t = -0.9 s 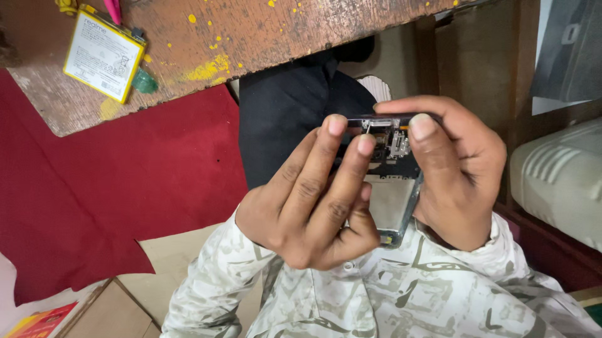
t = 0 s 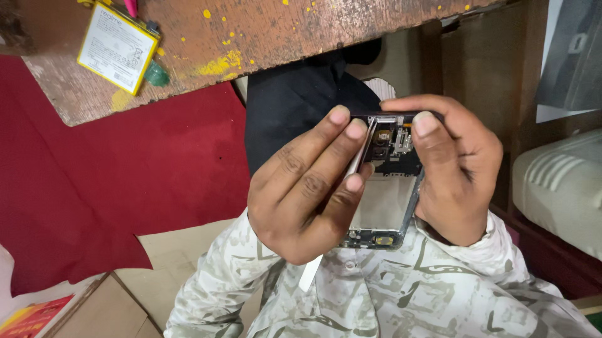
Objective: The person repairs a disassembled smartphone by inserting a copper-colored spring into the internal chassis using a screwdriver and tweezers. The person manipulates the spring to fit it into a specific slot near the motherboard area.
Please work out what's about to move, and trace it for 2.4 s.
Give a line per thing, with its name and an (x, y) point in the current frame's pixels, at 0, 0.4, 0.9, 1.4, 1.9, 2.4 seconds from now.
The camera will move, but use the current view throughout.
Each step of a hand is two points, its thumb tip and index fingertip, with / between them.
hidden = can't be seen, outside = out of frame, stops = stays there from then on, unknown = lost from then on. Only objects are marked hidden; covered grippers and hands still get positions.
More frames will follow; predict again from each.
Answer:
disassembled smartphone chassis: (386, 178) (386, 175) (385, 176) (385, 177) (396, 161) (366, 124)
metal tweezers: (346, 183) (367, 158) (364, 162) (364, 169) (360, 234) (266, 203)
left hand: (363, 158)/(344, 172) (352, 173)/(328, 193) (353, 185)/(335, 198) (372, 185)/(351, 194) (407, 212)/(356, 205) (307, 192)/(252, 185)
right hand: (423, 116)/(394, 114) (421, 118)/(393, 116) (422, 123)/(392, 122) (432, 126)/(396, 118) (473, 117)/(439, 96) (454, 133)/(455, 67)

